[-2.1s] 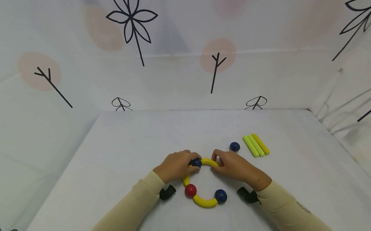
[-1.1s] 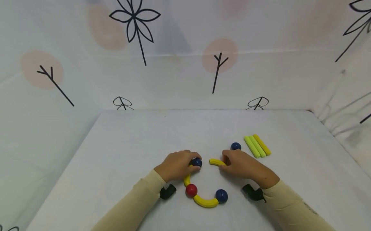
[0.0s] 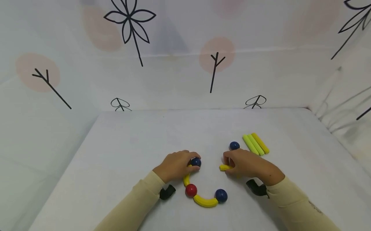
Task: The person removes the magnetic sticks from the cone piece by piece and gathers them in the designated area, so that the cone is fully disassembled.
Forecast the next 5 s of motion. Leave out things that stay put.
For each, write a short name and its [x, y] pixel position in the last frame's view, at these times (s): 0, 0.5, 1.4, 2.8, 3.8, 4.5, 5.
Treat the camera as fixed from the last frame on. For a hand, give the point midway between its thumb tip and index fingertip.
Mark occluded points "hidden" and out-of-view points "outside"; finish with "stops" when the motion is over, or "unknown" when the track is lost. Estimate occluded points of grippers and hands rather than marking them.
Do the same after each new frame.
blue magnetic ball: [196, 162] [196, 163] [200, 164] [245, 138] [243, 145] stops
curved yellow magnetic stick: [187, 175] [187, 175] [189, 174] [189, 174] [189, 174] [192, 169] [192, 168]
left hand: [205, 165] [196, 173] [195, 173] [194, 173] [194, 173] [198, 169] [196, 182]
right hand: [232, 172] [217, 165] [203, 167] [249, 139] [248, 146] [236, 145] [207, 163]

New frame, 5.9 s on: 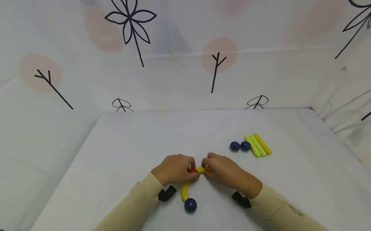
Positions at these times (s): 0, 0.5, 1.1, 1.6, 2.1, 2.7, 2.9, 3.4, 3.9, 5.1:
curved yellow magnetic stick: [205, 169] [222, 157] [232, 161] [232, 163] stops
red magnetic ball: [193, 172] [191, 172] [192, 171] [192, 171] [192, 171] [195, 170] [199, 172] [205, 174] [206, 174] [226, 155]
curved yellow magnetic stick: [184, 190] [183, 190] [184, 190] [184, 189] [185, 189] [187, 187] [189, 185] [192, 184] stops
left hand: [201, 176] [199, 176] [200, 176] [200, 176] [200, 175] [204, 174] [208, 173] [205, 175] [204, 181] [205, 183]
right hand: [209, 172] [226, 160] [236, 165] [236, 166] [235, 166] [235, 162] [231, 161] [216, 173] [212, 177] [230, 158]

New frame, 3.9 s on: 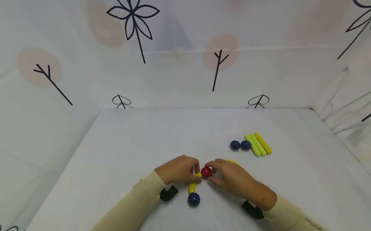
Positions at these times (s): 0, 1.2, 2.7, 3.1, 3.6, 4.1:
red magnetic ball: [206, 173] [227, 154] [241, 153] stops
curved yellow magnetic stick: [193, 182] [194, 183] [196, 181] [199, 178] [201, 176] [205, 181]
left hand: [205, 180] [205, 182] [207, 179] [210, 175] [202, 186] [203, 196]
right hand: [213, 176] [231, 157] [249, 154] [232, 161] [216, 177] [214, 183]

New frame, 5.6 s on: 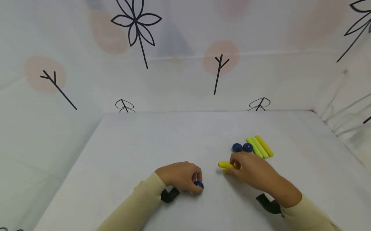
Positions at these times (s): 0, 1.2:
curved yellow magnetic stick: [228, 166] [232, 178]
right hand: [234, 171] [237, 183]

